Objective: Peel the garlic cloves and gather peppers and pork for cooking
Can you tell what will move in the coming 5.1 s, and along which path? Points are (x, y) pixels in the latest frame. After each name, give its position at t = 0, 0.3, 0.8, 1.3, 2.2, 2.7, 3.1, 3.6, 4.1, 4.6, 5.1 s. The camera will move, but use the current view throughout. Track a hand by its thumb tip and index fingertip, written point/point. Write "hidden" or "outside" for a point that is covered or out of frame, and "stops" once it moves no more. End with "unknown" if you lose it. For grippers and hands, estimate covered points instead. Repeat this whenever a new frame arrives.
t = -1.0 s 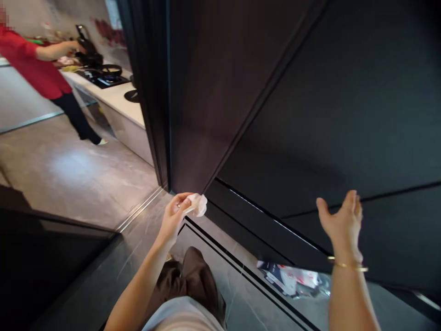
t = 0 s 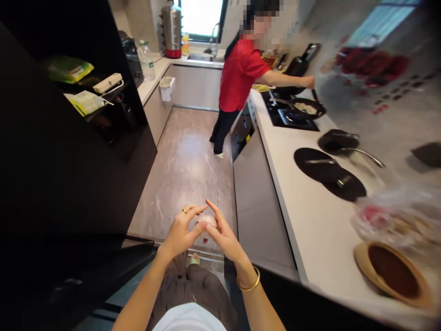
garlic bulb: (207, 222) (193, 148) (206, 93) (201, 72) (191, 60) (183, 57) (181, 62) (179, 66) stops
left hand: (206, 224)/(209, 208) (189, 141)/(191, 145) (204, 89)/(204, 94) (193, 73)/(193, 77) (182, 67)/(183, 70) (181, 57)/(183, 59) (176, 62)/(179, 65) (178, 75)/(179, 75) (178, 70)/(178, 71) (176, 72)/(177, 73) (177, 78)/(174, 79)
right hand: (205, 223)/(207, 200) (191, 152)/(194, 137) (206, 94)/(206, 91) (202, 68)/(200, 73) (190, 60)/(189, 60) (184, 56)/(181, 56) (182, 60)/(180, 63) (179, 65)/(178, 67) stops

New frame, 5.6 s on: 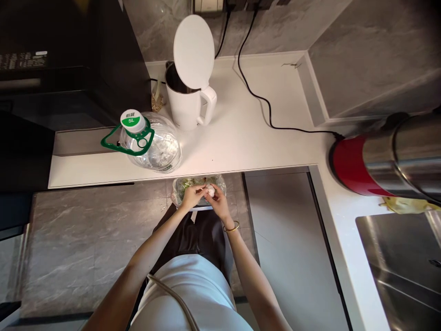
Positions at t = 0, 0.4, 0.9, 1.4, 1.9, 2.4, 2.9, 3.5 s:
garlic bulb: (210, 191) (209, 194) (208, 195) (198, 192) (206, 182) (217, 208) (217, 228) (220, 227)
left hand: (207, 190)/(208, 187) (207, 193)/(201, 201) (206, 189)/(201, 200) (194, 187)/(192, 199) (208, 181)/(205, 179) (212, 205)/(213, 203) (211, 229)/(211, 224) (214, 227)/(214, 223)
right hand: (204, 195)/(209, 185) (208, 197)/(205, 188) (213, 190)/(207, 192) (206, 186)/(205, 186) (209, 180)/(206, 180) (221, 169)/(213, 162) (216, 166)/(213, 164) (213, 193)/(214, 193)

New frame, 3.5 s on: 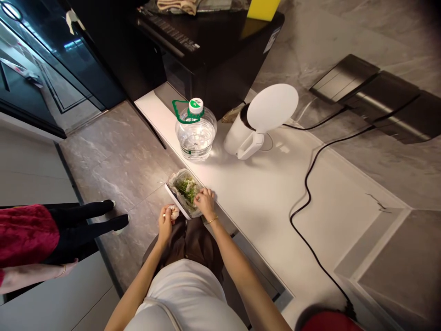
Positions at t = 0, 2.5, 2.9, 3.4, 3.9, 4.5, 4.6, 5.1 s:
garlic bulb: (173, 212) (188, 197) (195, 195) (198, 196) stops
left hand: (171, 207)/(174, 208) (189, 198)/(183, 198) (196, 192)/(192, 200) (187, 190)/(186, 193) (194, 195)/(196, 192) (184, 192)/(185, 193) (184, 190)/(185, 192) (196, 196)/(198, 195)
right hand: (195, 198)/(195, 199) (197, 195)/(195, 189) (198, 191)/(195, 193) (201, 193)/(200, 192) (197, 195)/(198, 190) (201, 197)/(200, 192) (203, 197)/(201, 193) (199, 194)/(201, 196)

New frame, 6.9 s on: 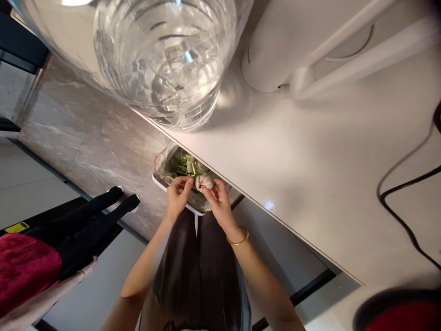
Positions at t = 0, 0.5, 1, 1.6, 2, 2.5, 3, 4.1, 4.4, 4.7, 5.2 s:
garlic bulb: (204, 183) (202, 185) (205, 185) (206, 188) (205, 187) (205, 189) (205, 190) (208, 195) (209, 194) (205, 187) (205, 186)
left hand: (193, 180)/(194, 178) (194, 186)/(196, 185) (193, 184)/(196, 179) (190, 188)/(194, 186) (186, 182)/(190, 178) (188, 179)/(188, 181) (198, 184)/(200, 186) (199, 192)/(205, 190) (193, 181)/(195, 183) (190, 181)/(190, 181) (200, 195)/(203, 190)
right hand: (204, 189)/(209, 182) (200, 192)/(203, 179) (202, 191)/(212, 178) (200, 194)/(210, 181) (204, 194)/(210, 180) (203, 197)/(209, 180) (202, 198)/(205, 182) (215, 184)/(208, 188) (219, 183)/(207, 184) (214, 183)/(207, 181) (211, 184)/(209, 182)

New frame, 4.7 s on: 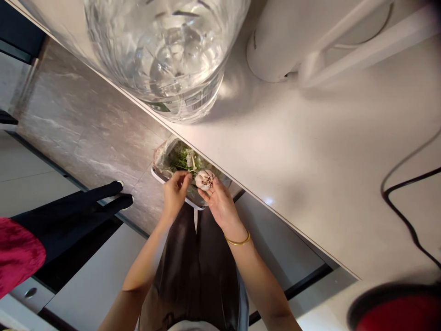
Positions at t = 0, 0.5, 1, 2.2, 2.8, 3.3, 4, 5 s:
garlic bulb: (205, 180) (205, 180) (203, 180) (207, 177) (211, 187) (229, 176) (256, 159) (256, 159)
left hand: (190, 174)/(190, 175) (200, 189)/(203, 184) (198, 193)/(199, 190) (190, 184)/(193, 180) (207, 191)/(210, 179) (206, 175)/(212, 173) (212, 183)/(217, 175) (203, 184)/(206, 178)
right hand: (214, 177)/(207, 174) (211, 177)/(209, 176) (212, 174)/(205, 178) (217, 175)/(210, 175) (209, 186)/(210, 178) unknown

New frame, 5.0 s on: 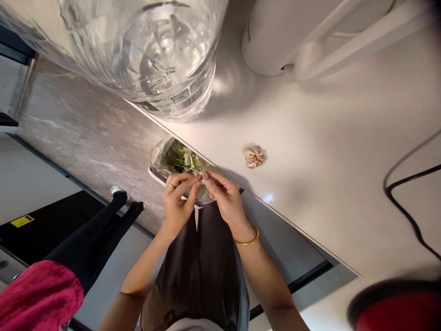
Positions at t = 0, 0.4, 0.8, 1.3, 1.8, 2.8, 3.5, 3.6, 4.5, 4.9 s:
single garlic clove: (204, 176) (203, 180) (203, 182) (203, 186) (204, 190) (197, 186) (200, 185) stops
left hand: (198, 183)/(202, 177) (199, 187)/(202, 186) (198, 188)/(200, 189) (199, 192)/(204, 188) (200, 199)/(205, 200) (191, 184)/(196, 181) (195, 187)/(199, 186) (190, 182)/(195, 180) (199, 189)/(200, 185) (198, 189)/(201, 190)
right hand: (206, 180)/(202, 171) (204, 184)/(202, 173) (203, 185)/(201, 175) (205, 187)/(203, 180) (205, 194)/(203, 186) (200, 185)/(200, 186) (200, 186)/(201, 182) (200, 188)/(200, 182) (204, 178)/(204, 185) (204, 181)/(206, 188)

